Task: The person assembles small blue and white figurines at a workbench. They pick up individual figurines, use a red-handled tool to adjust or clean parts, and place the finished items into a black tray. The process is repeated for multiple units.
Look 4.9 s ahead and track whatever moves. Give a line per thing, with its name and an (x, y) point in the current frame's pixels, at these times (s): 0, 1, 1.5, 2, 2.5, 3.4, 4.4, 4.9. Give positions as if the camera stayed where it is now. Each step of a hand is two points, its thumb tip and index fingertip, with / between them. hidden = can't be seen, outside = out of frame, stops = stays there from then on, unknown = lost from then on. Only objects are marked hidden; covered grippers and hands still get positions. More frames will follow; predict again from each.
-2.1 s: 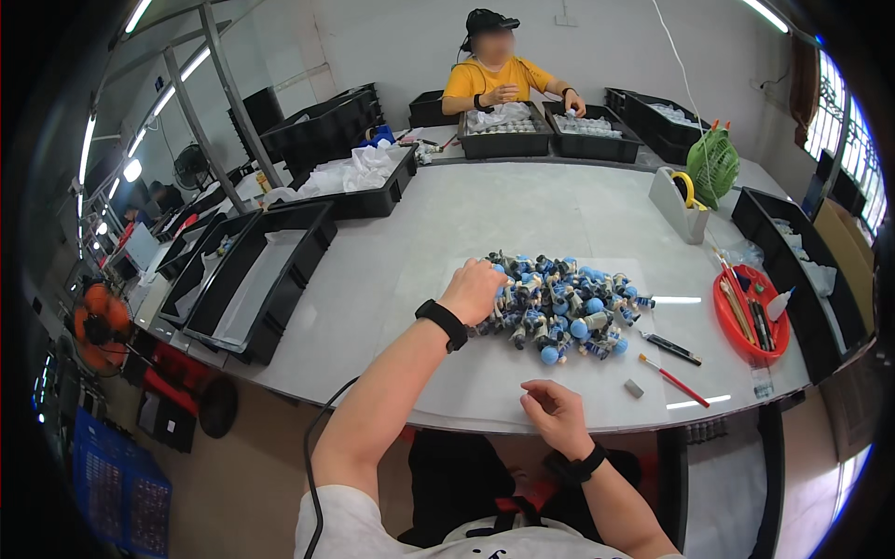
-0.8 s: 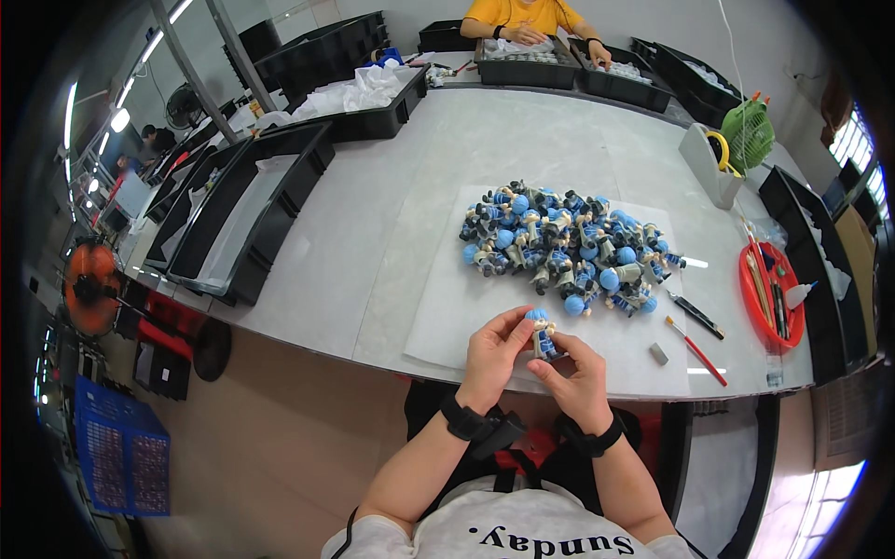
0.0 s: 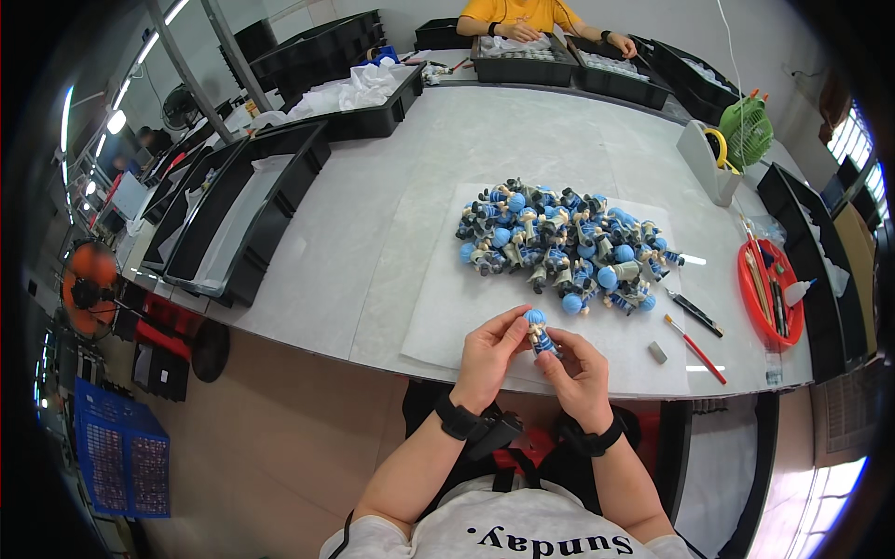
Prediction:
blue-haired figurine: (540, 334) (542, 332) (542, 334) (543, 333) (545, 334) (545, 337) (784, 410) hidden
left hand: (521, 320)/(531, 308) (517, 318)/(530, 306) (516, 321)/(527, 305) (518, 322)/(527, 305) (530, 325)/(533, 313) (524, 336)/(528, 311) (496, 326)/(492, 309) (481, 322)/(479, 306)
right hand: (539, 359)/(547, 333) (542, 360)/(558, 321) (544, 359)/(559, 319) (544, 357)/(560, 319) (550, 354)/(572, 315) (569, 344)/(568, 320) (780, 418)/(784, 414) (727, 403)/(726, 403)

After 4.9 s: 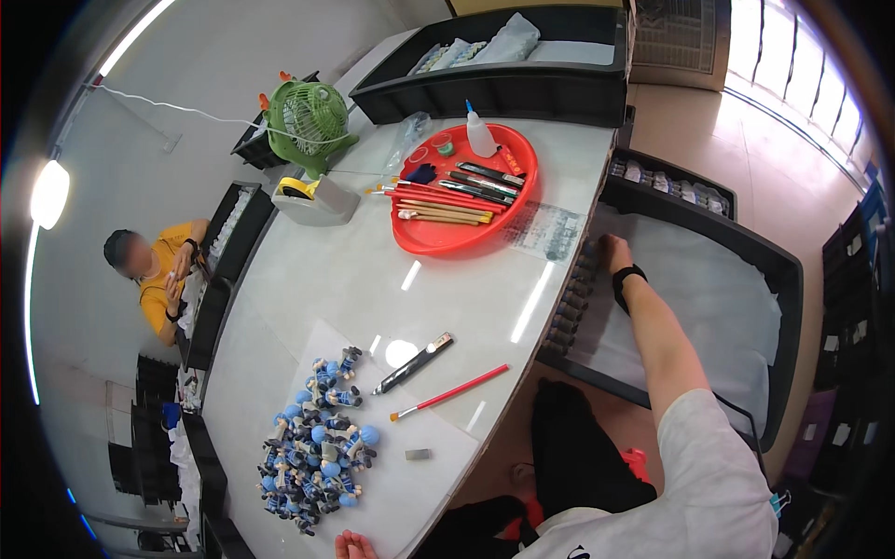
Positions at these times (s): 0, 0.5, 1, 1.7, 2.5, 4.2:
left hand: (350, 547)/(342, 537) (359, 543)/(349, 531) (371, 533)/(362, 521) (292, 466)/(283, 458) (365, 529)/(358, 517) (352, 530)/(348, 512)
right hand: (599, 243)/(600, 241) (609, 235)/(610, 221) (476, 396)/(463, 379) (381, 525)/(372, 517) (383, 524)/(364, 507) (388, 533)/(365, 511)

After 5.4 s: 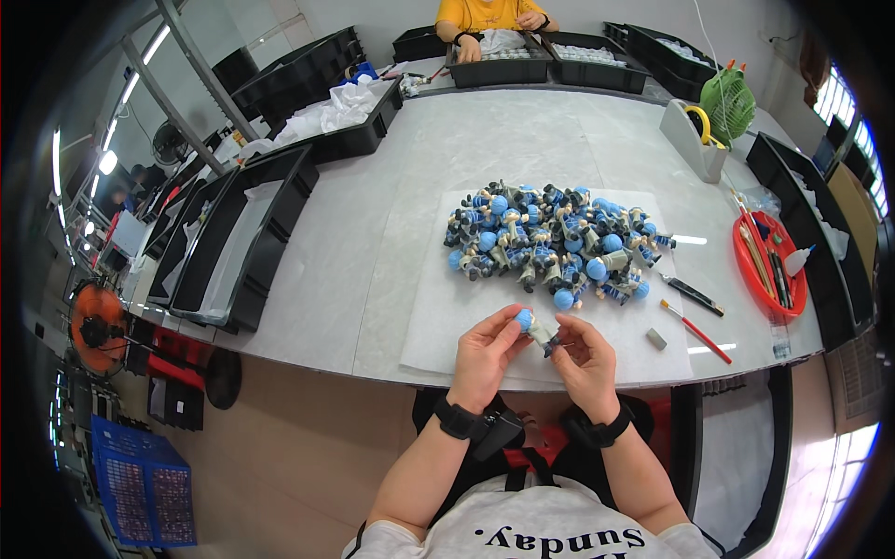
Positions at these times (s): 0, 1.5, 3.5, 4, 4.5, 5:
blue-haired figurine: (537, 331) (587, 340) hidden hidden hidden hidden
left hand: (513, 324)/(519, 304) (487, 325)/(494, 312) (554, 354)/(555, 335) (509, 252)/(525, 217) (536, 306)/(562, 261) (514, 322)/(519, 300)
right hand: (553, 347)/(559, 317) (598, 355)/(599, 333) (655, 344)/(656, 328) (535, 338)/(533, 326) (553, 331)/(556, 303) (543, 340)/(547, 309)

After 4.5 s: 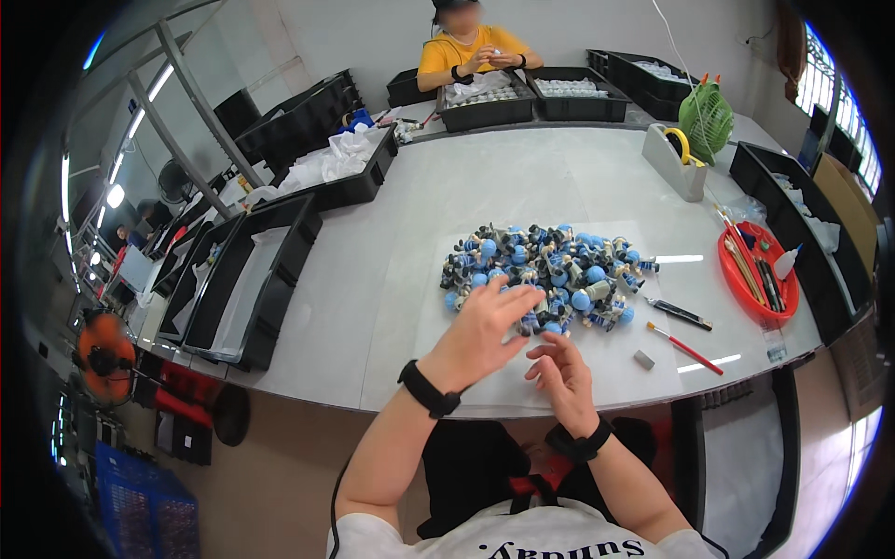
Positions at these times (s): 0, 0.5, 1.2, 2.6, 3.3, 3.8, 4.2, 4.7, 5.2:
left hand: (522, 339)/(543, 296) (504, 355)/(509, 334) (503, 350)/(514, 337) (503, 352)/(511, 340) (500, 350)/(512, 339) (505, 356)/(511, 337) (504, 354)/(512, 339) (505, 353)/(511, 343) (505, 353)/(509, 349)
right hand: (541, 361)/(542, 335) (532, 370)/(534, 341) (533, 368)/(533, 344) (540, 362)/(532, 344) (526, 378)/(534, 344) (526, 375)/(542, 338) (530, 371)/(543, 336) stops

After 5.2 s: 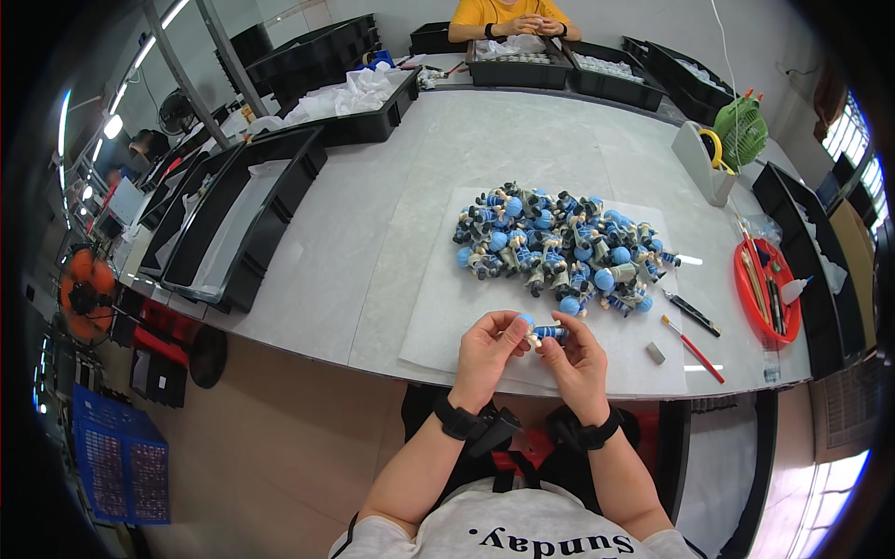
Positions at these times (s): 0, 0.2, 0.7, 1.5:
blue-haired figurine: (541, 330) (540, 330) (539, 336) (568, 344)
left hand: (520, 323)/(522, 319) (522, 326)/(522, 317) (526, 331)/(525, 315) (557, 346)/(561, 332)
right hand: (545, 342)/(553, 316) (547, 341)/(554, 315) (551, 341)/(558, 314) (703, 359)/(703, 337)

